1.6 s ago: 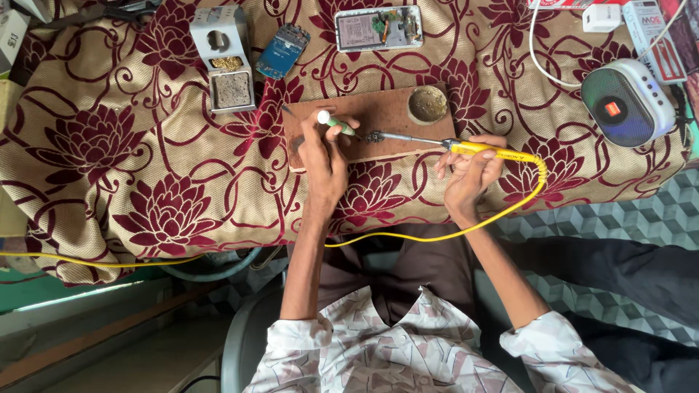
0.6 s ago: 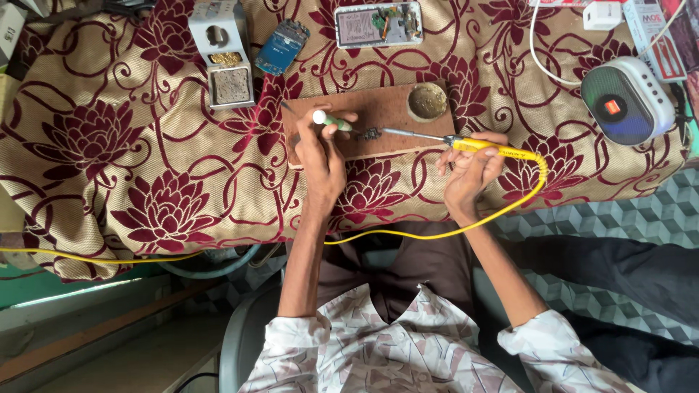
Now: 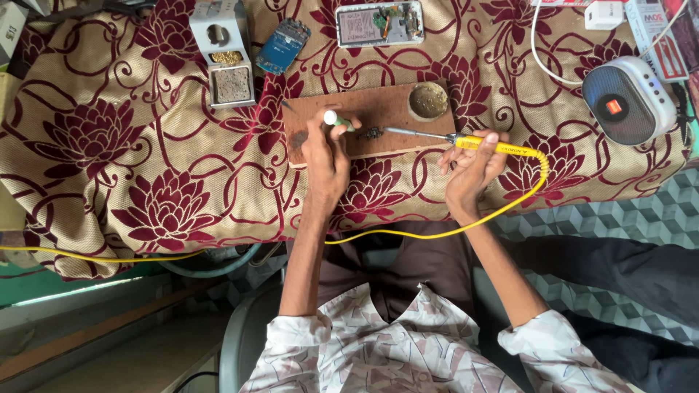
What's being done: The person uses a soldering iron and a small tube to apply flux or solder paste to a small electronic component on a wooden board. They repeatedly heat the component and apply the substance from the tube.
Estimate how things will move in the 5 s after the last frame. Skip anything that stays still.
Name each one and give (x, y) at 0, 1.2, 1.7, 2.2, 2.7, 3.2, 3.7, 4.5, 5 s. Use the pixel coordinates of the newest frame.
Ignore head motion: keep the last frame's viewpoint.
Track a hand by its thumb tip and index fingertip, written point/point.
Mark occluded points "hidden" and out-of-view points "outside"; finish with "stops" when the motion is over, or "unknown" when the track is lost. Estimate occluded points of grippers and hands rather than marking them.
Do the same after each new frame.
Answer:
yellow soldering iron: (465, 142) (464, 146) (464, 146) (456, 148) (438, 136) (425, 116) (421, 117) (515, 120) (493, 131)
right hand: (496, 137)/(477, 136) (493, 138)/(476, 140) (488, 138)/(476, 143) (476, 138)/(470, 146) (452, 122)/(447, 134) (430, 103)/(442, 95) (424, 107)/(431, 119) (553, 125)/(528, 112) (518, 143)/(505, 125)

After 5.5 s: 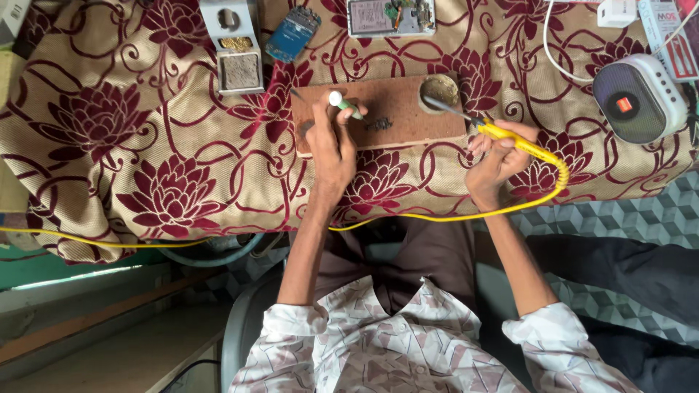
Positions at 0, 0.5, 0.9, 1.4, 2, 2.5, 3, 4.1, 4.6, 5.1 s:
yellow soldering iron: (491, 130) (502, 130) (475, 136) (468, 139) (469, 139) (472, 139) (468, 139) stops
green tube-like tool with white cap: (347, 107) (346, 108) (344, 105) (348, 107) (347, 106) (347, 107) (348, 107) (349, 108) (349, 108) (360, 117)
left hand: (340, 113)/(340, 93) (337, 112)/(338, 92) (336, 112)/(334, 89) (341, 111)/(340, 93) (339, 110)/(338, 92) (339, 114)/(338, 94) (340, 114)/(339, 93) (342, 112)/(340, 94) (340, 117)/(340, 93) (348, 120)/(352, 104)
right hand: (509, 139)/(502, 124) (517, 146)/(515, 124) (495, 151)/(489, 131) (502, 145)/(484, 134) (506, 142)/(487, 133) (504, 141)/(486, 133) (504, 142)/(485, 134) (494, 140)/(480, 136) stops

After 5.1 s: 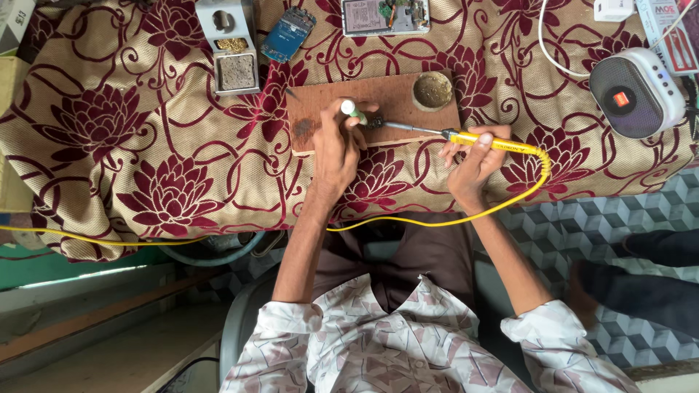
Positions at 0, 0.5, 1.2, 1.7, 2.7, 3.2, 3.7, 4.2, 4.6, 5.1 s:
right hand: (487, 134)/(475, 131) (486, 135)/(475, 133) (491, 137)/(479, 131) (479, 147)/(470, 136) stops

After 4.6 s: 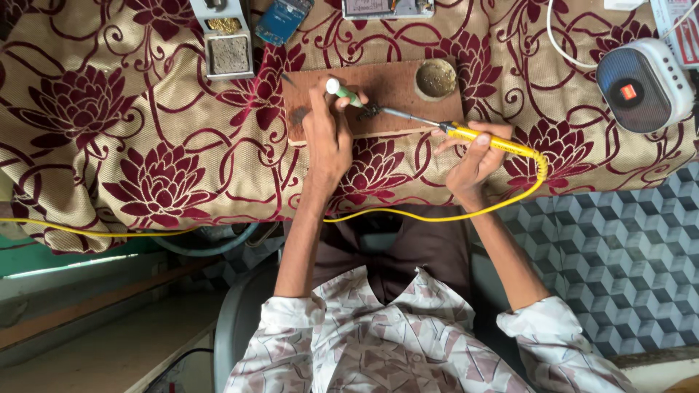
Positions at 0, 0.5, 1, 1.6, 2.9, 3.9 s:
green tube-like tool with white cap: (346, 94) (345, 93) (347, 93) (326, 90) (325, 105) (329, 105)
left hand: (335, 107)/(338, 85) (334, 108)/(336, 81) (337, 107)/(338, 84) (317, 94)/(316, 82) (316, 107)/(311, 98) (320, 112)/(316, 96)
right hand: (482, 137)/(473, 125) (480, 136)/(471, 127) (479, 135)/(470, 124) (479, 133)/(469, 124) (487, 132)/(475, 120) (501, 136)/(483, 120)

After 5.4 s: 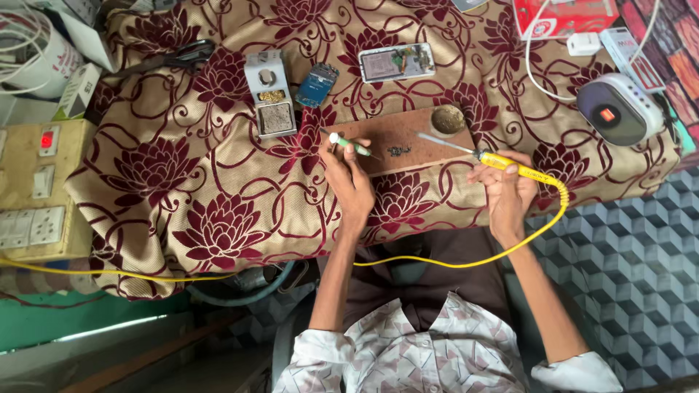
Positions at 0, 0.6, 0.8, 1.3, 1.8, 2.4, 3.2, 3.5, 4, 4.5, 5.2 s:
yellow soldering iron: (491, 159) (513, 159) (524, 167) (535, 136) (525, 131) (521, 132) (522, 130) (520, 130) (519, 132) (519, 130) (491, 142)
green tube-like tool with white cap: (352, 145) (347, 148) (345, 149) (352, 143) (389, 144) (364, 136) (366, 140) (368, 139) (357, 153) (365, 145) (345, 147)
left hand: (347, 145)/(345, 139) (344, 151)/(339, 142) (342, 154)/(337, 146) (344, 142)/(345, 139) (376, 153)/(383, 133) (356, 148)/(352, 128) (358, 145)/(358, 127) (359, 151)/(360, 130) (353, 153)/(349, 144) (358, 151)/(355, 137) (341, 149)/(333, 141)
right hand: (512, 164)/(501, 154) (534, 163)/(528, 153) (549, 163)/(538, 157) (550, 143)/(546, 128) (545, 139)/(538, 123) (543, 141)/(537, 124) (546, 137)/(536, 125) (545, 137)/(534, 124) (543, 138)/(533, 125) (543, 137)/(530, 125) (504, 148)/(502, 137)

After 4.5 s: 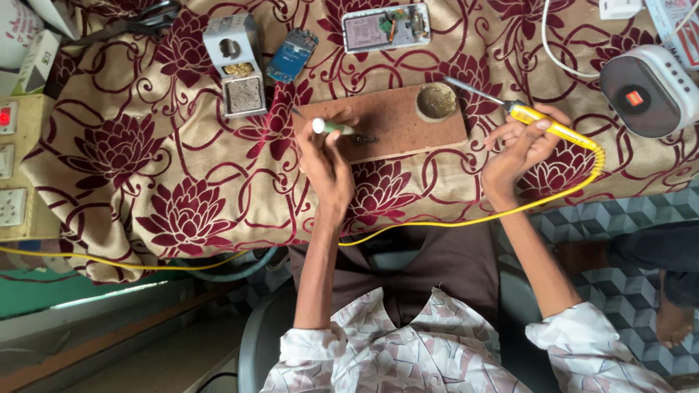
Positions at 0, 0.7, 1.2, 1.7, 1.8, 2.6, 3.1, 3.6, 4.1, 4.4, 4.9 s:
yellow soldering iron: (522, 112) (486, 127) (491, 128) (490, 126) (488, 130) (477, 134) (474, 135) (482, 134) (478, 135) (485, 131) (507, 122)
green tube-like tool with white cap: (336, 128) (315, 129) (304, 131) (306, 129) (306, 131) (341, 124) (316, 141) (326, 135) (314, 125) (313, 130) (319, 134)
left hand: (330, 134)/(324, 118) (310, 132)/(302, 122) (299, 135)/(288, 124) (300, 133)/(290, 121) (299, 134)/(293, 122) (332, 130)/(331, 121) (314, 144)/(300, 134) (321, 138)/(314, 130) (310, 130)/(301, 119) (308, 133)/(298, 119) (316, 138)/(306, 127)
right hand: (549, 122)/(537, 106) (499, 135)/(500, 120) (504, 143)/(503, 128) (502, 139)/(503, 124) (501, 144)/(501, 129) (493, 144)/(492, 130) (488, 145)/(490, 132) (493, 145)/(495, 131) (493, 147)/(494, 131) (503, 143)/(501, 129) (529, 133)/(523, 116)

